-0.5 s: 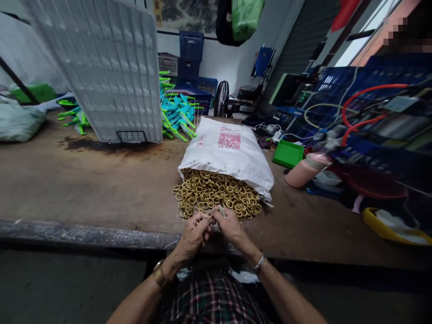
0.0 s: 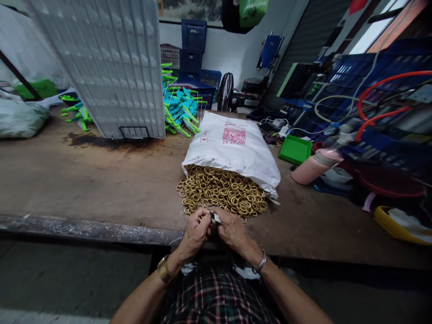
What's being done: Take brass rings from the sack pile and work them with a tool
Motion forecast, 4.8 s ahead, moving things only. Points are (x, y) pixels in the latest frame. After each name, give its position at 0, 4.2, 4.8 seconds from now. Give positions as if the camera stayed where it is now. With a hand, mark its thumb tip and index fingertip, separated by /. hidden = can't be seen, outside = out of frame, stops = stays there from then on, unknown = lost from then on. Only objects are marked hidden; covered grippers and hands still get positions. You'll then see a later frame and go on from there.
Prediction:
small white-handled trimming knife: (217, 219) hidden (222, 205)
right hand: (221, 223)/(210, 215) (216, 203)/(216, 210) (213, 203)/(214, 212)

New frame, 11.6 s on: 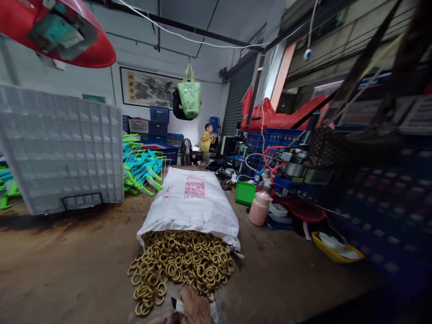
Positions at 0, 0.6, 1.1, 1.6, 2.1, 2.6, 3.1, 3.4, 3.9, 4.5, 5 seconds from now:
small white-handled trimming knife: (179, 306) (183, 302) (187, 299) (186, 302) (186, 307) (180, 318) (177, 314) (170, 289) (164, 284) (171, 304) (174, 296)
brass ring: hidden hidden hidden (173, 315) (171, 317) (170, 320) outside outside outside hidden hidden

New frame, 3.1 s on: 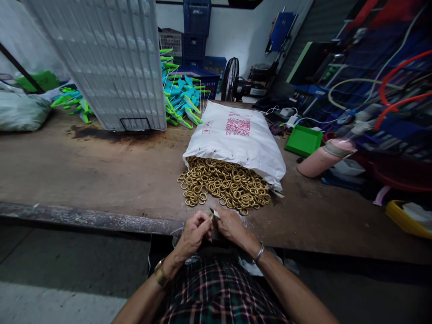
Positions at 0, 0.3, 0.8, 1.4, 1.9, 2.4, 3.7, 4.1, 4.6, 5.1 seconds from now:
small white-handled trimming knife: (215, 213) (210, 199) (205, 195) (211, 207) (215, 203) (215, 204) (203, 196) (212, 202) stops
brass ring: (211, 218) (206, 220) (195, 223) hidden hidden hidden hidden hidden hidden hidden
left hand: (215, 220)/(212, 227) (209, 220)/(210, 225) (196, 210)/(196, 214) (205, 204)/(203, 211) (207, 209)/(209, 215) (205, 209)/(205, 215) (195, 209)/(197, 213) (198, 205)/(198, 211) (205, 209)/(207, 214) (203, 208)/(203, 217)
right hand: (220, 219)/(213, 215) (210, 200)/(209, 201) (208, 197)/(207, 195) (211, 209)/(208, 208) (207, 203)/(209, 215) (207, 204)/(209, 213) (205, 199)/(204, 198) (211, 203)/(208, 201) (206, 204)/(208, 212) (205, 205)/(207, 212)

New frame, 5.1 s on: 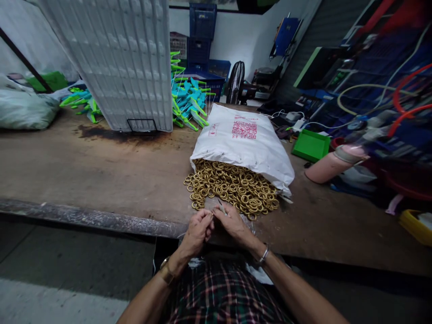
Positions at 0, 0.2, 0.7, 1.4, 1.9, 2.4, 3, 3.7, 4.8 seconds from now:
small white-handled trimming knife: (222, 209) (225, 210) (217, 217) (204, 200) (227, 199) (226, 204) (227, 206) (221, 206) (228, 196)
brass ring: (212, 213) (212, 213) (213, 214) (198, 215) hidden hidden hidden hidden hidden
brass ring: hidden hidden hidden hidden (214, 199) (216, 207) (216, 209) (218, 215) hidden
handful of brass rings: hidden hidden hidden (194, 229) hidden hidden hidden hidden (199, 219)
left hand: (212, 212)/(212, 221) (211, 212)/(211, 220) (212, 213)/(210, 219) (199, 212)/(201, 212) (205, 205)/(204, 205) (217, 207)/(217, 213) (214, 208)/(214, 216) (219, 214)/(217, 222) (204, 202)/(204, 207)
right hand: (214, 209)/(215, 216) (218, 209)/(218, 216) (220, 222)/(214, 222) (206, 202)/(203, 201) (218, 198)/(217, 205) (217, 202)/(221, 213) (222, 207)/(221, 214) (223, 212)/(218, 211) (219, 195)/(220, 203)

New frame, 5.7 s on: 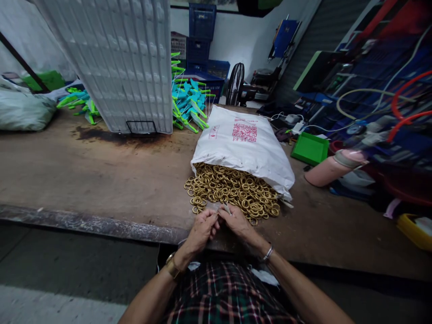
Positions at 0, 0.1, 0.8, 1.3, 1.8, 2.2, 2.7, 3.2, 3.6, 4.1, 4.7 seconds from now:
small white-handled trimming knife: (226, 209) (226, 209) (220, 217) (216, 202) (215, 199) (216, 200) (231, 203) (231, 208) (238, 219) (244, 232) (247, 229)
brass ring: hidden hidden hidden hidden hidden hidden hidden (216, 211) (227, 225) (234, 238) (237, 237)
left hand: (219, 213)/(218, 220) (219, 213)/(218, 220) (215, 213)/(214, 220) (212, 214)/(213, 220) (208, 213)/(210, 217) (209, 213)/(209, 217) (211, 206)/(214, 210) (219, 209)/(215, 217) (230, 225)/(227, 229) (241, 244)/(235, 246) (239, 240)/(233, 244)
right hand: (219, 210)/(221, 218) (219, 210)/(220, 217) (222, 222)/(216, 221) (216, 203)/(216, 201) (216, 201)/(216, 198) (219, 204)/(216, 201) (220, 202)/(222, 208) (221, 205)/(220, 210) (229, 218)/(231, 227) (233, 232)/(232, 237) (239, 226)/(238, 235)

